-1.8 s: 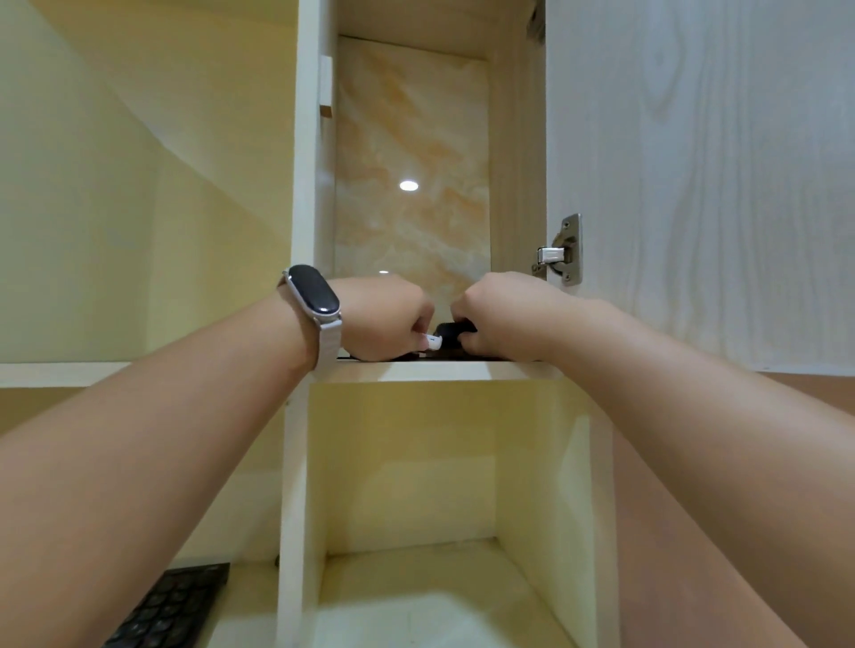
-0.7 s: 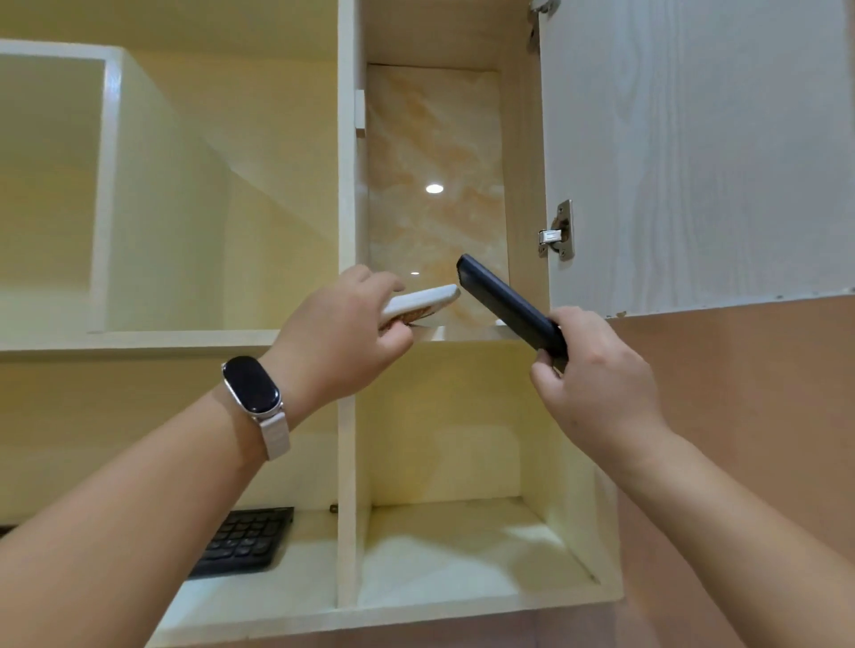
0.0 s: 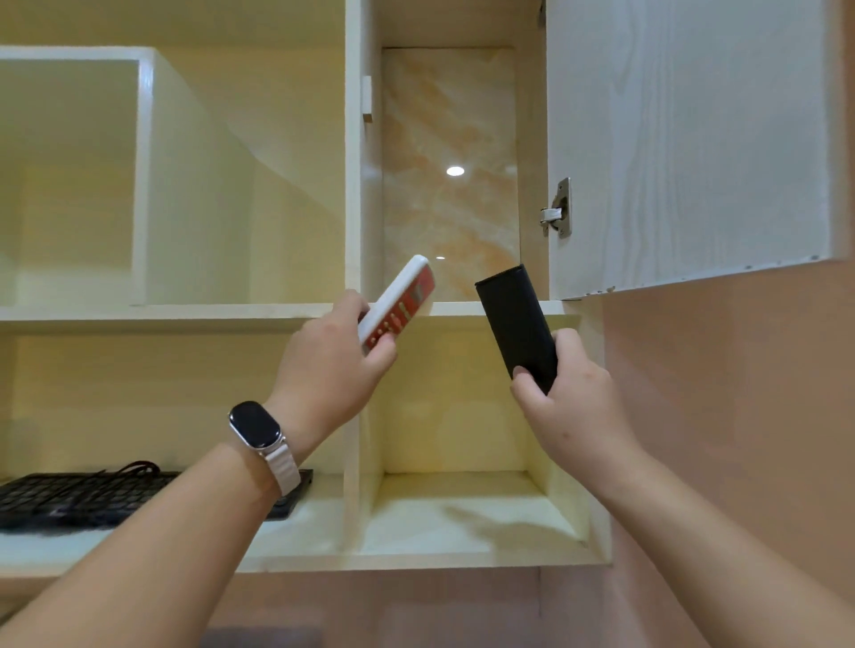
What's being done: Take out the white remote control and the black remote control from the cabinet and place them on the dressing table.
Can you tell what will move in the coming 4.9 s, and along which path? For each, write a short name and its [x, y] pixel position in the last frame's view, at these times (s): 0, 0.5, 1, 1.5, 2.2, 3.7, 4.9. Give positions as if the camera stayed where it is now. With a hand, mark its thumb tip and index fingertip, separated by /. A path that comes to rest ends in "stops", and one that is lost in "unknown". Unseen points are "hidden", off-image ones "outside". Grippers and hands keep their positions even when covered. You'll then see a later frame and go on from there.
white remote with orange face: [394, 307] [426, 419] [420, 597] outside hidden hidden hidden
plain black rectangular remote: [518, 327] [530, 427] [508, 626] hidden hidden hidden hidden
left hand: [387, 330]/[371, 324] [428, 431]/[416, 422] [417, 609]/[420, 592] outside unknown
right hand: [520, 364]/[539, 362] [526, 454]/[535, 455] [491, 645]/[497, 639] unknown

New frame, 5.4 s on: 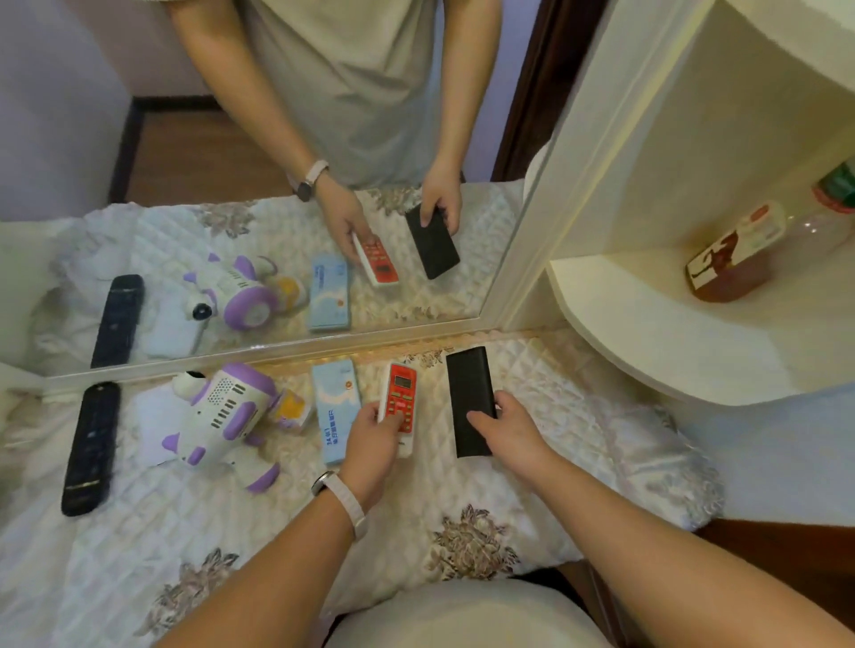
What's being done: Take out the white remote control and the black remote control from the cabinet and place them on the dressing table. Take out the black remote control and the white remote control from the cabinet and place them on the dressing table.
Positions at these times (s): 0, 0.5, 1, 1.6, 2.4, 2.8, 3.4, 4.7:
white remote with orange face: [398, 404] [399, 383] [402, 386] [408, 401] [408, 401] hidden hidden hidden
plain black rectangular remote: [472, 401] [450, 386] [452, 387] [467, 400] [467, 400] hidden hidden hidden
left hand: [397, 409]/[400, 403] [403, 396]/[396, 375] [420, 419]/[396, 380] [412, 446]/[385, 419] outside unknown
right hand: [470, 411]/[472, 405] [449, 397]/[449, 390] [469, 389]/[477, 379] [464, 398]/[451, 368] outside unknown

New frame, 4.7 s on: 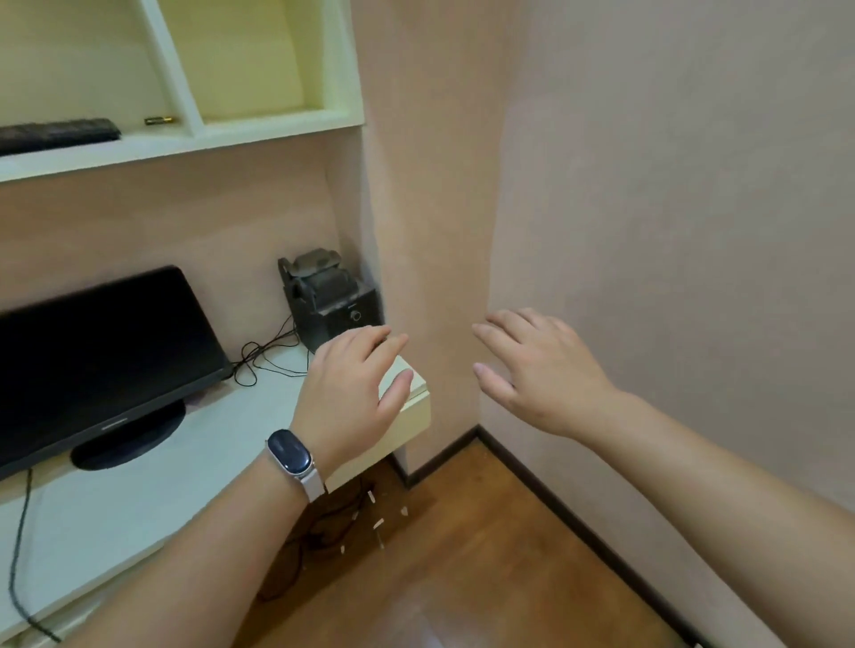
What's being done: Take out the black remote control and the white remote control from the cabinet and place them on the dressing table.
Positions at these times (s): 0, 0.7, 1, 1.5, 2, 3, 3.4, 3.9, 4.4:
left hand: [404, 370]/[401, 339] [295, 189]/[294, 171] [294, 119]/[289, 101] outside outside outside outside outside [227, 5]/outside
right hand: [480, 364]/[484, 331] [347, 166]/[358, 149] [334, 104]/[339, 87] outside outside outside outside outside outside

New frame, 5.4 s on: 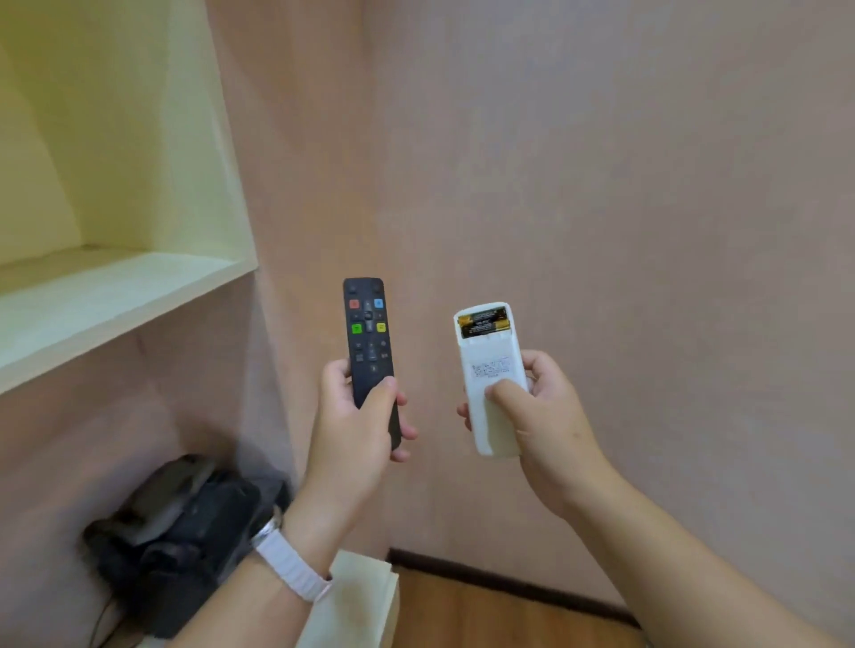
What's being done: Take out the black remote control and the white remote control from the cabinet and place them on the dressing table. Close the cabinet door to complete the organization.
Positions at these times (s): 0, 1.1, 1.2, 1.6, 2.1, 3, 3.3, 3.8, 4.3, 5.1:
black remote with colored buttons: [371, 361] hidden hidden hidden hidden hidden hidden outside outside hidden
left hand: [389, 376]/[379, 361] outside outside unknown

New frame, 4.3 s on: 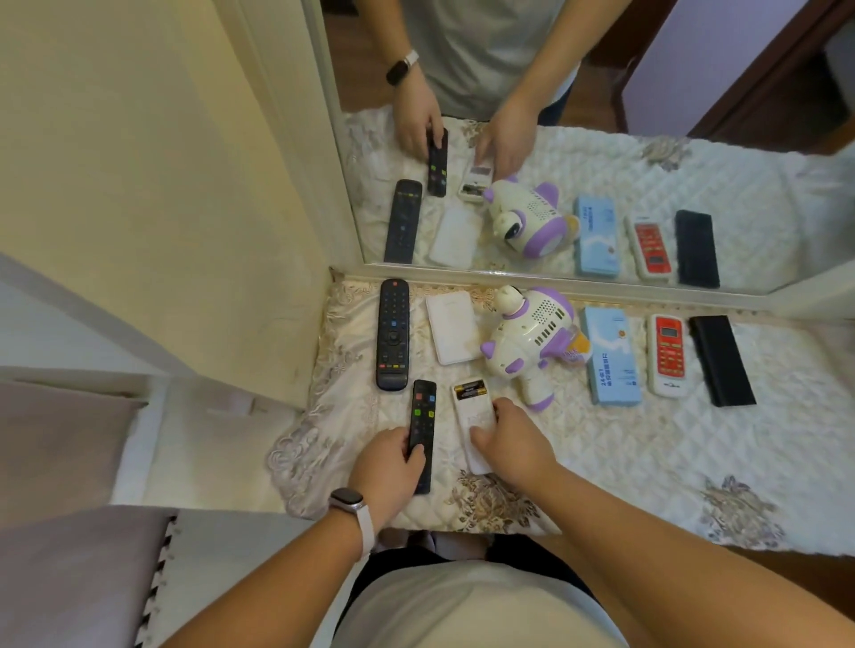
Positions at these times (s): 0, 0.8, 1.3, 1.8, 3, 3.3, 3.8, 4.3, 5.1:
black remote with colored buttons: [421, 436] [466, 499] hidden hidden hidden hidden hidden hidden hidden
white remote with exposed batteries: [476, 425] [537, 494] hidden hidden hidden hidden hidden hidden hidden
left hand: [421, 443]/[420, 449] [420, 497]/[385, 462] outside unknown
right hand: [472, 425]/[485, 414] [454, 472]/[428, 426] outside unknown

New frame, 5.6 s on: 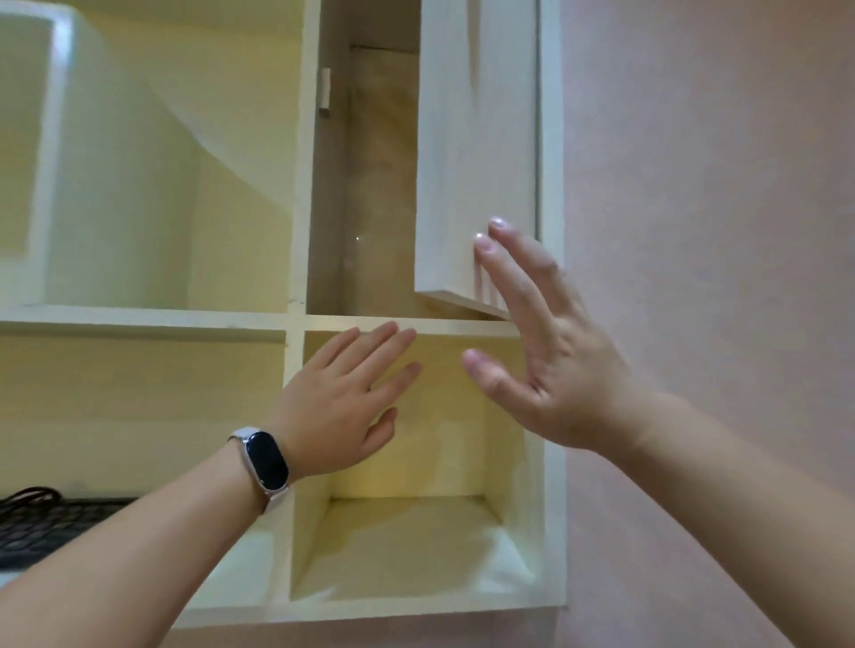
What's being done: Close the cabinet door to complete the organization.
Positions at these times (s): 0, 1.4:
white cabinet door: [478, 127] [423, 169]
left hand: [390, 408]/[409, 363] [379, 397]/[391, 363]
right hand: [468, 337]/[482, 235] [392, 339]/[371, 265]

